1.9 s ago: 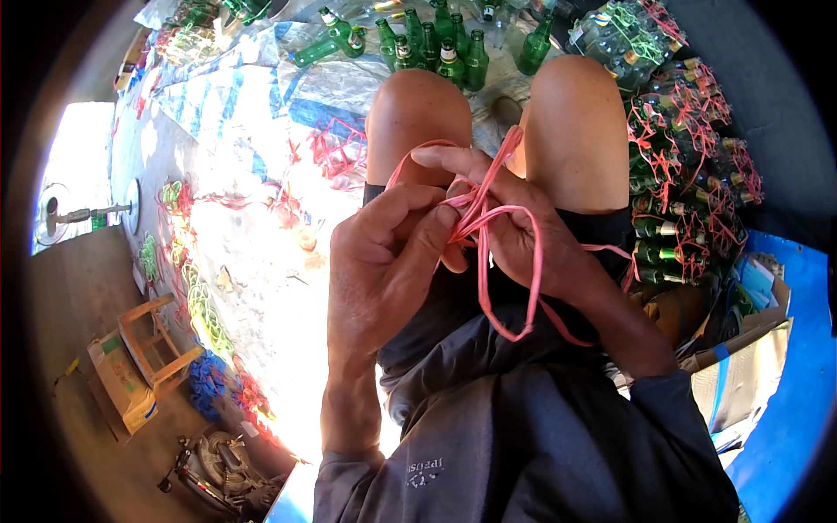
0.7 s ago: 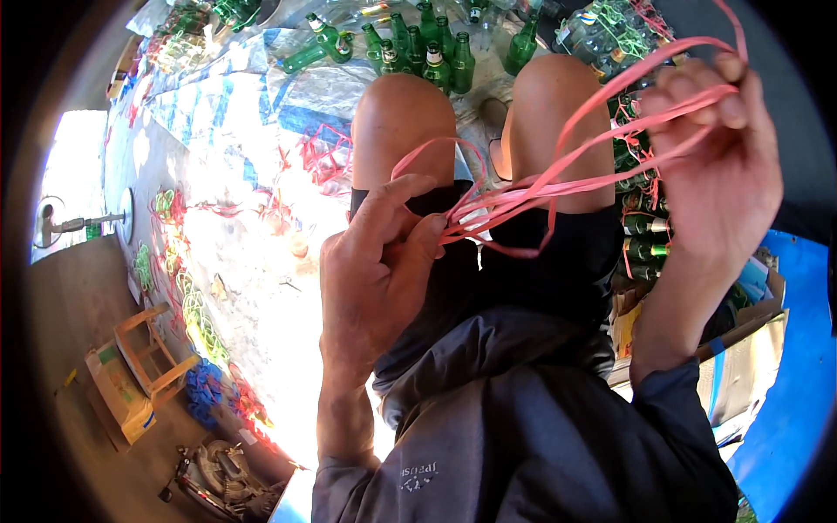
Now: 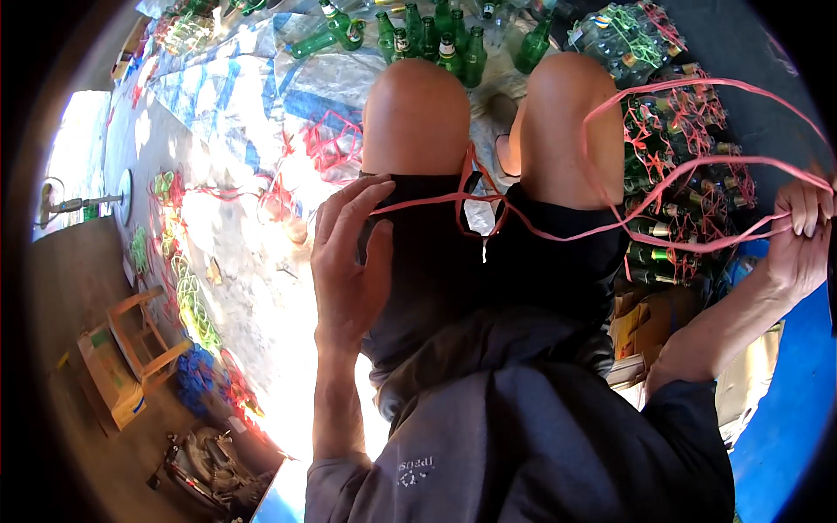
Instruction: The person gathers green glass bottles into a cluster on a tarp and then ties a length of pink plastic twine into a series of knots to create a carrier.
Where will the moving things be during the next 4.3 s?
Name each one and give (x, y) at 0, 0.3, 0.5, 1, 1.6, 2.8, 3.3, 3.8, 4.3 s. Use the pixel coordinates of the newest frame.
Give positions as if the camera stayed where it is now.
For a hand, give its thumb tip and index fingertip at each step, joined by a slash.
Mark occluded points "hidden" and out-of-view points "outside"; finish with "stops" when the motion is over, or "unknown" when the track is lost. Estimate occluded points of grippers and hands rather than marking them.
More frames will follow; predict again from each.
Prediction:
length of pink plastic twine: (575, 235) (576, 233) (568, 221) (525, 125) (497, 107) (647, 115) (569, 131) (536, 155) (520, 163)
left hand: (379, 224)/(384, 188) (374, 219)/(377, 208) (349, 213)/(347, 206) (224, 231)/(223, 226) (210, 251)/(207, 246) (567, 139)/(576, 117) (363, 158)/(373, 141) (339, 172)/(342, 146) (506, 172)/(501, 153)

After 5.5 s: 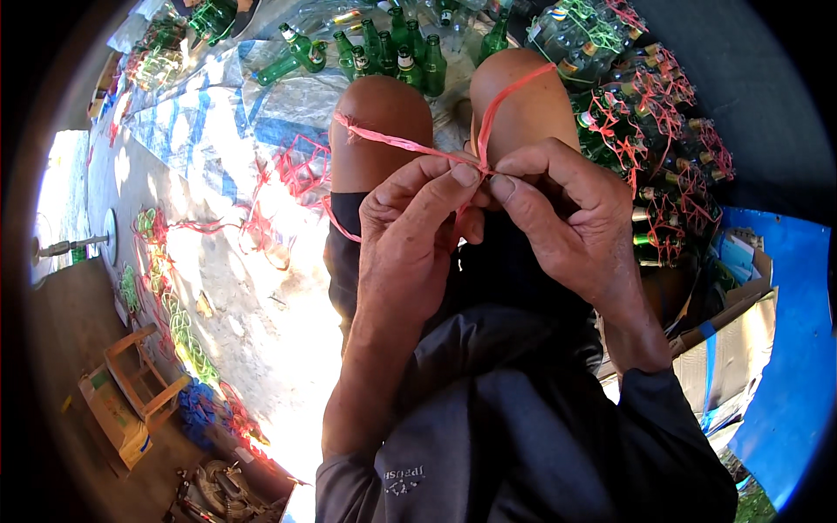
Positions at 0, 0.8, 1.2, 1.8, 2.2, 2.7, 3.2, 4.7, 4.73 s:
length of pink plastic twine: (483, 169) (492, 171) (493, 177) (495, 189) (497, 184) (504, 184) (504, 199) (533, 216) (534, 216)
left hand: (457, 168)/(477, 170) (476, 185)/(481, 171) (477, 185)/(483, 178) (489, 195)/(492, 181) (486, 197)/(486, 185) (493, 207)/(488, 195) (492, 211)/(488, 201) (513, 231)/(496, 238) (514, 232)/(498, 239)
right hand: (504, 182)/(504, 182) (515, 179)/(517, 178) (516, 185)/(515, 179) (515, 180)/(511, 186) (514, 185)/(513, 171) (515, 170)/(510, 172) (533, 165)/(527, 142) (652, 140)/(639, 163) (651, 141)/(638, 162)

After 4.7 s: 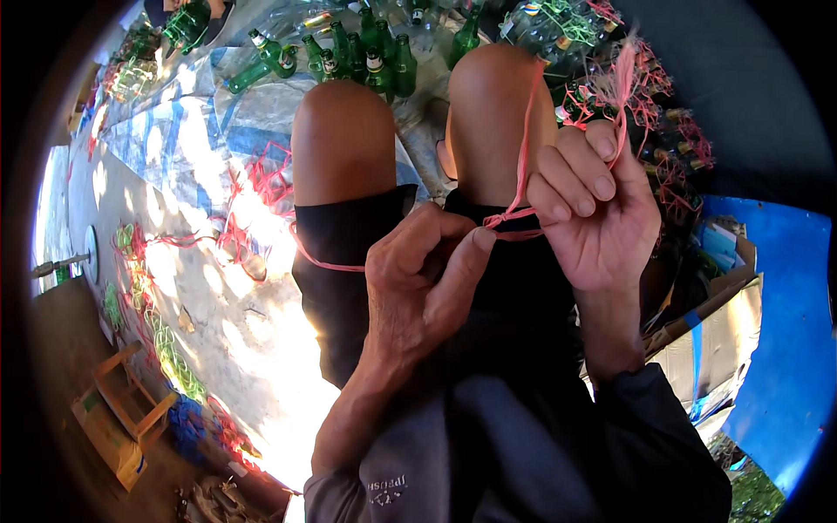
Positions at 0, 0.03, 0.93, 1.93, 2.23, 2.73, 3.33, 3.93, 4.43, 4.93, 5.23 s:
length of pink plastic twine: (504, 217) (505, 217) (513, 243) (508, 251) (523, 230) (522, 221) (500, 211) (491, 227) (502, 231) (494, 248) (491, 249)
left hand: (483, 233)/(466, 241) (485, 234)/(468, 241) (494, 253)/(477, 282) (488, 281)/(471, 302) (479, 297)/(463, 320) (479, 298)/(468, 315) (467, 251)/(463, 268) (419, 221)/(446, 236) (500, 213)/(521, 223) (423, 164)/(444, 191) (410, 160)/(427, 188)
right hand: (627, 132)/(614, 156) (627, 133)/(613, 156) (582, 120)/(555, 142) (538, 100)/(522, 126) (548, 89)/(535, 108) (555, 79)/(537, 97) (578, 98)/(552, 108) (622, 139)/(605, 164) (615, 142)/(591, 176) (620, 190)/(598, 228) (625, 191)/(607, 225)

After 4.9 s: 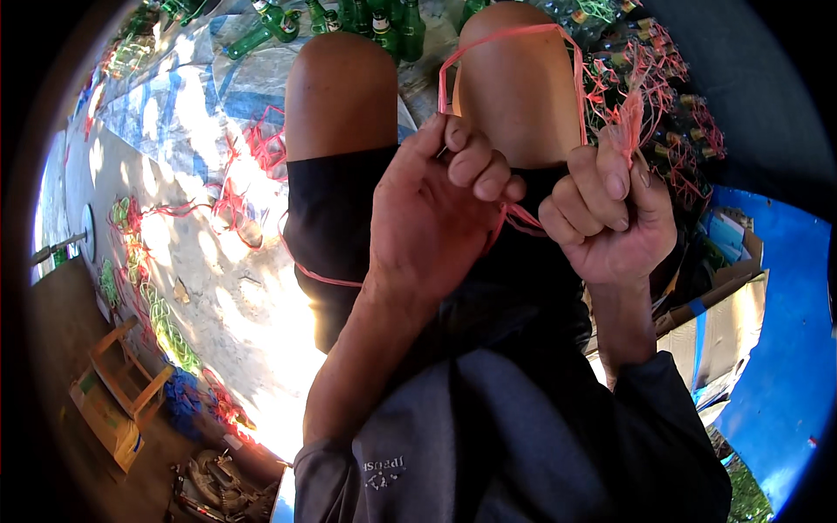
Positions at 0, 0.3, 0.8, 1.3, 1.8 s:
length of pink plastic twine: (507, 209) (504, 210) (501, 217) (488, 229) (485, 239)
left hand: (430, 116)/(453, 145) (416, 112)/(434, 142) (408, 114)/(408, 157) (406, 135)/(403, 185) (411, 169)/(407, 215)
right hand: (647, 158)/(622, 195) (652, 159)/(631, 193) (665, 170)/(650, 213) (609, 175)/(587, 192) (586, 203)/(571, 224)

